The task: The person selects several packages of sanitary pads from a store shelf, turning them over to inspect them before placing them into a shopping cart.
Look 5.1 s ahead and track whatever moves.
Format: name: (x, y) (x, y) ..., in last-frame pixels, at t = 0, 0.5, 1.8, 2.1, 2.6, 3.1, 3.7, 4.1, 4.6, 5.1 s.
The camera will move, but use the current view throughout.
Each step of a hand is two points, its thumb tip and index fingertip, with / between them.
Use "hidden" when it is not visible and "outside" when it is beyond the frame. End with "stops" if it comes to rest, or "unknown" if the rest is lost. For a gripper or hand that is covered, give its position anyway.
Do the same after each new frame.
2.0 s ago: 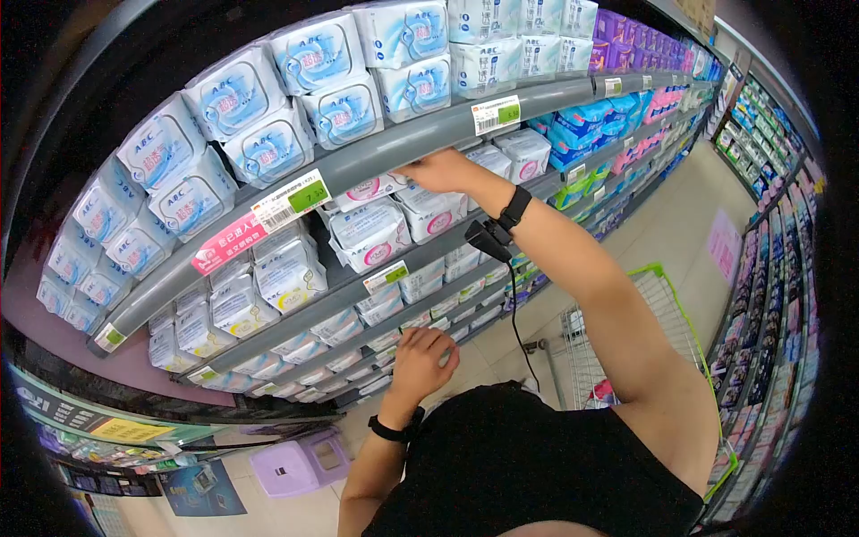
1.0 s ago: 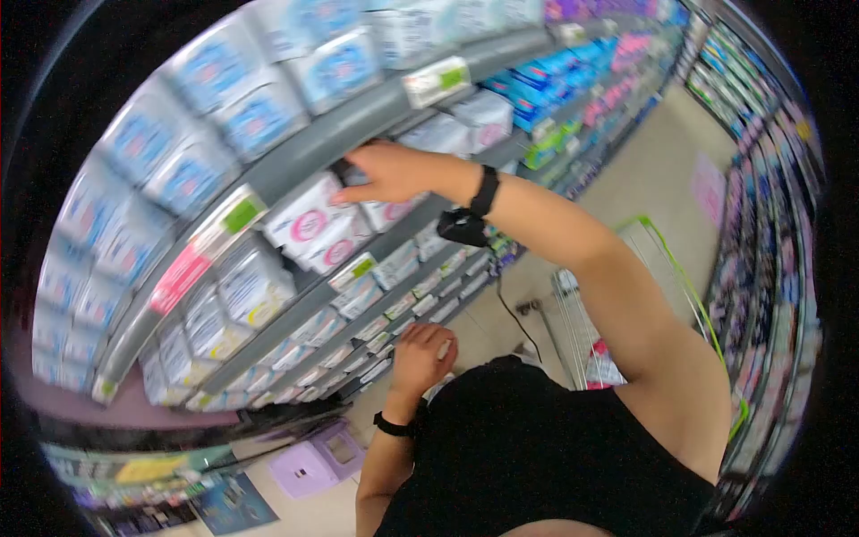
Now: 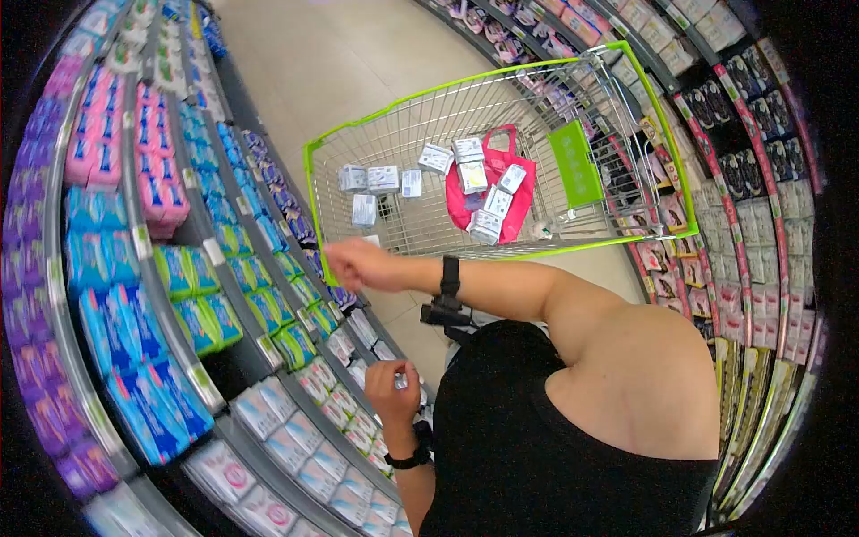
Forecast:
white sanitary pad pack with yellow circle: (411, 183) (411, 183) (339, 378) (405, 418) (467, 517) outside outside outside outside outside
left hand: (407, 363)/(405, 367) (407, 295)/(402, 295) (339, 397)/(321, 399) (421, 453)/(390, 463) outside outside outside outside outside outside
right hand: (325, 249)/(344, 270) (397, 149)/(410, 143) (346, 363)/(360, 367) (430, 450)/(390, 435) outside outside outside outside outside outside

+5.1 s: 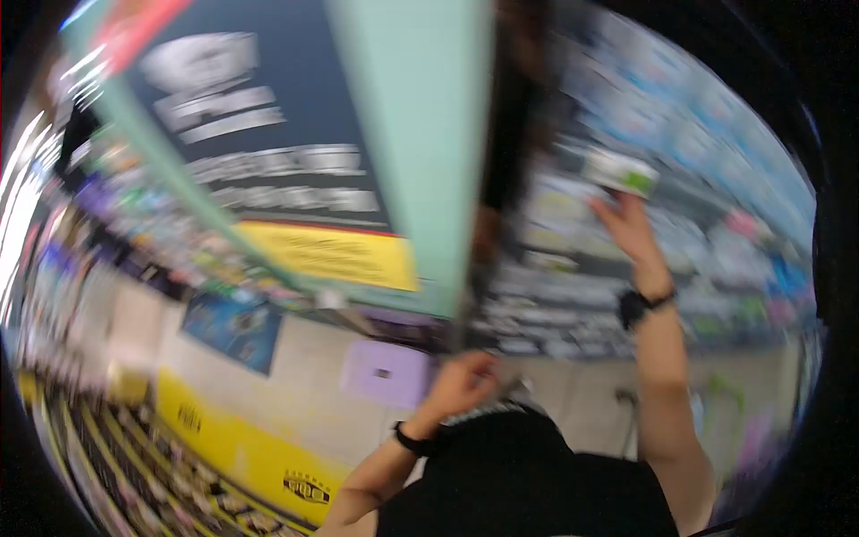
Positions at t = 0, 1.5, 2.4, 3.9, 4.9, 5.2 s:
white sanitary pad pack with yellow circle: (664, 479) (664, 479) (664, 479) (713, 467) (706, 444) (711, 364)
left hand: (492, 381)/(494, 364) (695, 475)/(696, 473) (719, 478)/(718, 478) (712, 461)/(709, 458) (717, 431)/(718, 421) (653, 383)/(650, 372)
right hand: (592, 201)/(595, 175) (688, 471)/(688, 466) (719, 475)/(716, 475) (700, 488)/(696, 490) (706, 446)/(708, 430) (706, 376)/(718, 340)

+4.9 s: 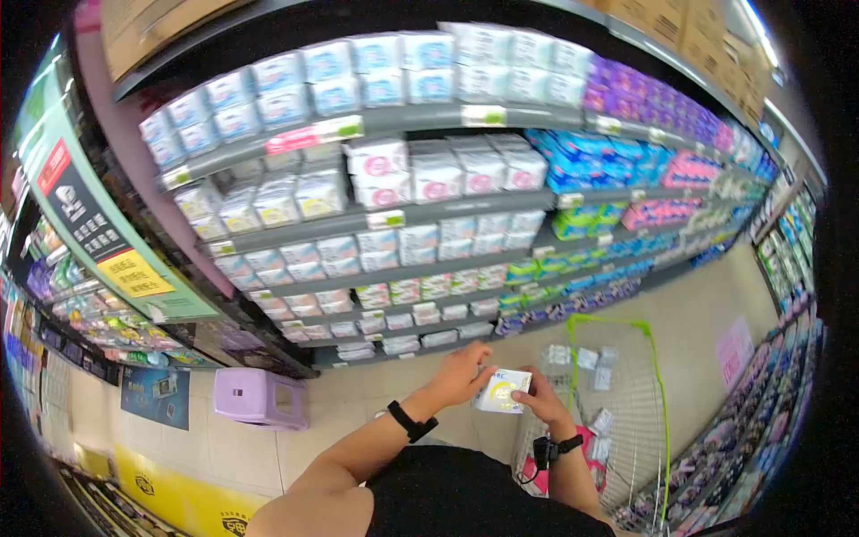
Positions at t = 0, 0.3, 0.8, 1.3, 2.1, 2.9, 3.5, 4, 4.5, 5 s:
white sanitary pad pack with yellow circle: (503, 391) (352, 277) (227, 187) stops
white sanitary pad pack with yellow circle: (572, 479) (572, 479) (572, 479) (572, 479) (572, 479) (572, 479) (572, 479) (572, 479) (596, 471) (638, 396)
left hand: (493, 368)/(489, 355) (320, 318)/(314, 308) (290, 348)/(289, 338) (281, 341)/(281, 332) (348, 389)/(373, 348) (572, 495)/(600, 474) (602, 493)/(613, 484) (598, 489)/(603, 482) (604, 484)/(598, 485) (607, 485)/(612, 466)
right hand: (511, 394)/(514, 373) (366, 294)/(382, 253) (237, 193)/(252, 166) (232, 196)/(247, 173) (338, 200)/(354, 215) (653, 418)/(647, 421) (607, 454)/(600, 454) (576, 457)/(574, 472) (596, 463)/(597, 469) (640, 407)/(641, 400)

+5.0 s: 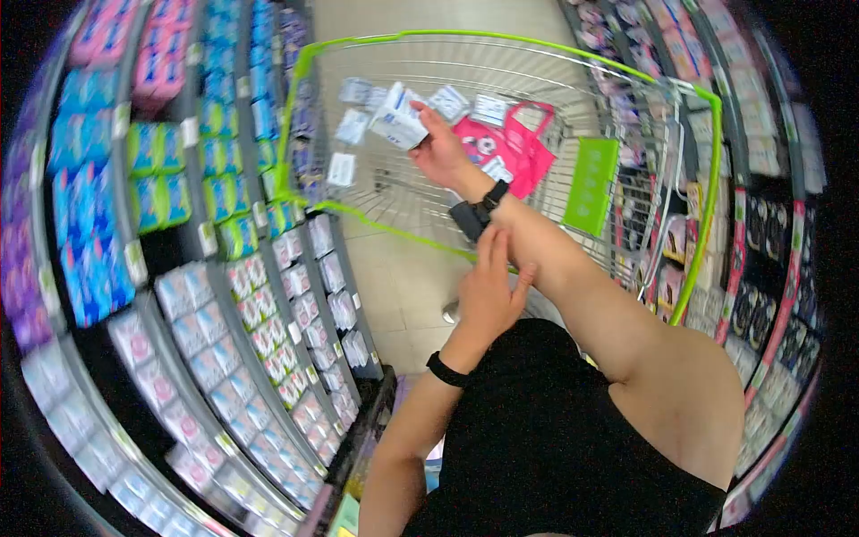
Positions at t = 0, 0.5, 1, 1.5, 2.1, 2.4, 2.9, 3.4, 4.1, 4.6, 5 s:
white sanitary pad pack with yellow circle: (400, 117) (239, 255) (245, 499) (301, 535) (294, 519) (275, 517) (268, 519) (277, 518) (241, 524) (233, 508) (233, 503)
left hand: (533, 266)/(507, 230) (464, 402)/(435, 372) (388, 479)/(337, 476) (336, 524)/(345, 512) (301, 529)/(294, 527) (280, 527)/(282, 523) (284, 524)/(269, 520) (296, 532)/(281, 516) (312, 523)/(302, 524) (328, 520)/(321, 519) (335, 515)/(329, 514)
right hand: (423, 112)/(412, 103) (256, 248)/(247, 207) (263, 496)/(225, 485) (306, 528)/outside (290, 513)/(268, 512) (273, 518)/(250, 508) (274, 534)/(250, 527) (293, 528)/(256, 517) (242, 520)/(226, 523) (224, 509)/(212, 507) (227, 506)/(213, 502)

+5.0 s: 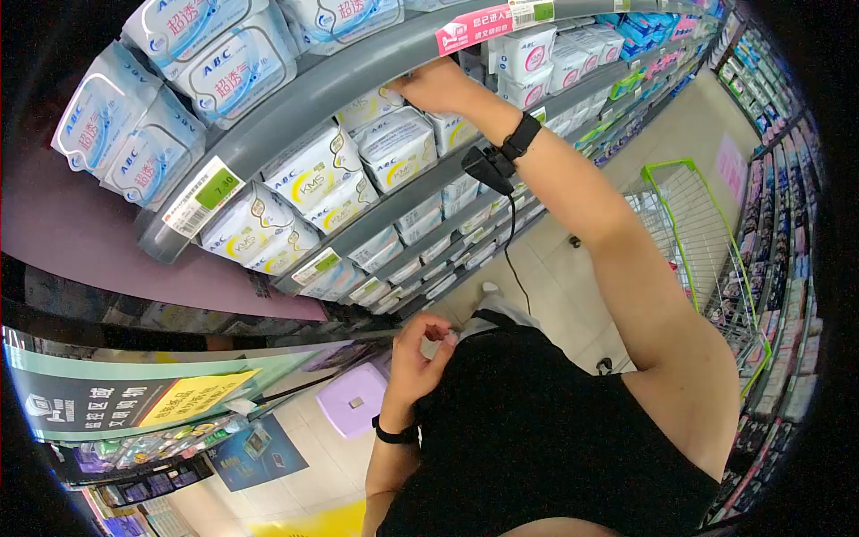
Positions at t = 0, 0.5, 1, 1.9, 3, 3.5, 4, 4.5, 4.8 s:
white sanitary pad pack with yellow circle: (244, 226) (244, 226) (244, 226) (249, 194) hidden hidden hidden hidden hidden
white sanitary pad pack with yellow circle: (313, 168) (313, 168) (313, 168) (302, 146) (319, 136) stops
white sanitary pad pack with yellow circle: (370, 106) (373, 101) (396, 102) (367, 103) (380, 97) stops
left hand: (453, 338)/(445, 327) (394, 307)/(381, 300) (340, 303)/(305, 297) (247, 184)/(193, 195) (467, 354)/(466, 334) (608, 276)/(606, 250) (677, 294)/(678, 277) (695, 244)/(695, 239) (665, 213)/(668, 208)
right hand: (373, 87)/(373, 59) (385, 71)/(378, 53) (412, 76)/(405, 58) (384, 77)/(380, 59) (505, 286)/(504, 274) (605, 283)/(595, 265) (674, 310)/(675, 306) (699, 270)/(700, 268) (701, 252)/(698, 257)

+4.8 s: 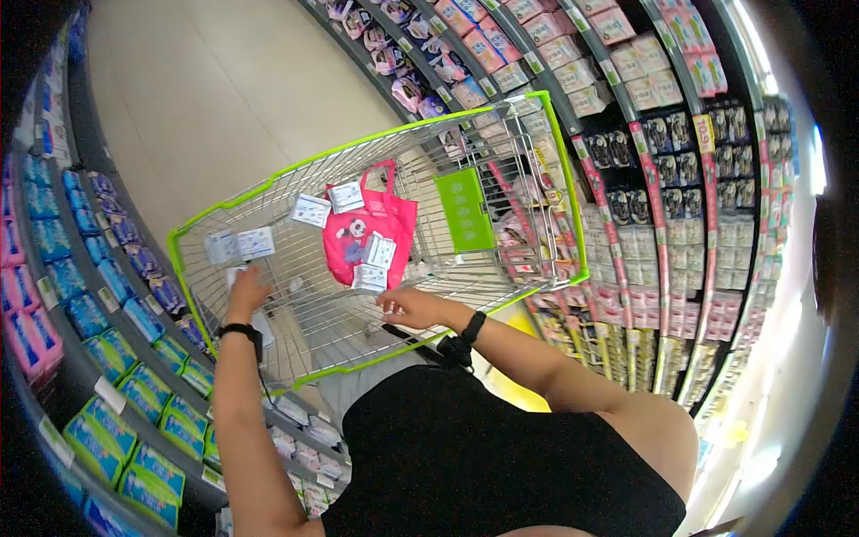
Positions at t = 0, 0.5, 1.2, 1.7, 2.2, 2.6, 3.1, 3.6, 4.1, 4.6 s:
white sanitary pad pack with pink circle: (238, 278) (240, 277) (372, 317) (430, 310) (419, 414) outside outside outside outside outside
left hand: (270, 291)/(253, 267) (249, 284)/(238, 261) (329, 321)/(341, 303) (404, 340)/(398, 319) (431, 417)/(392, 438) outside outside outside outside outside
right hand: (384, 321)/(381, 306) (416, 301)/(416, 301) (403, 316)/(364, 273) (429, 287)/(414, 294) (406, 399)/(385, 387) outside outside outside outside outside/(369, 534)

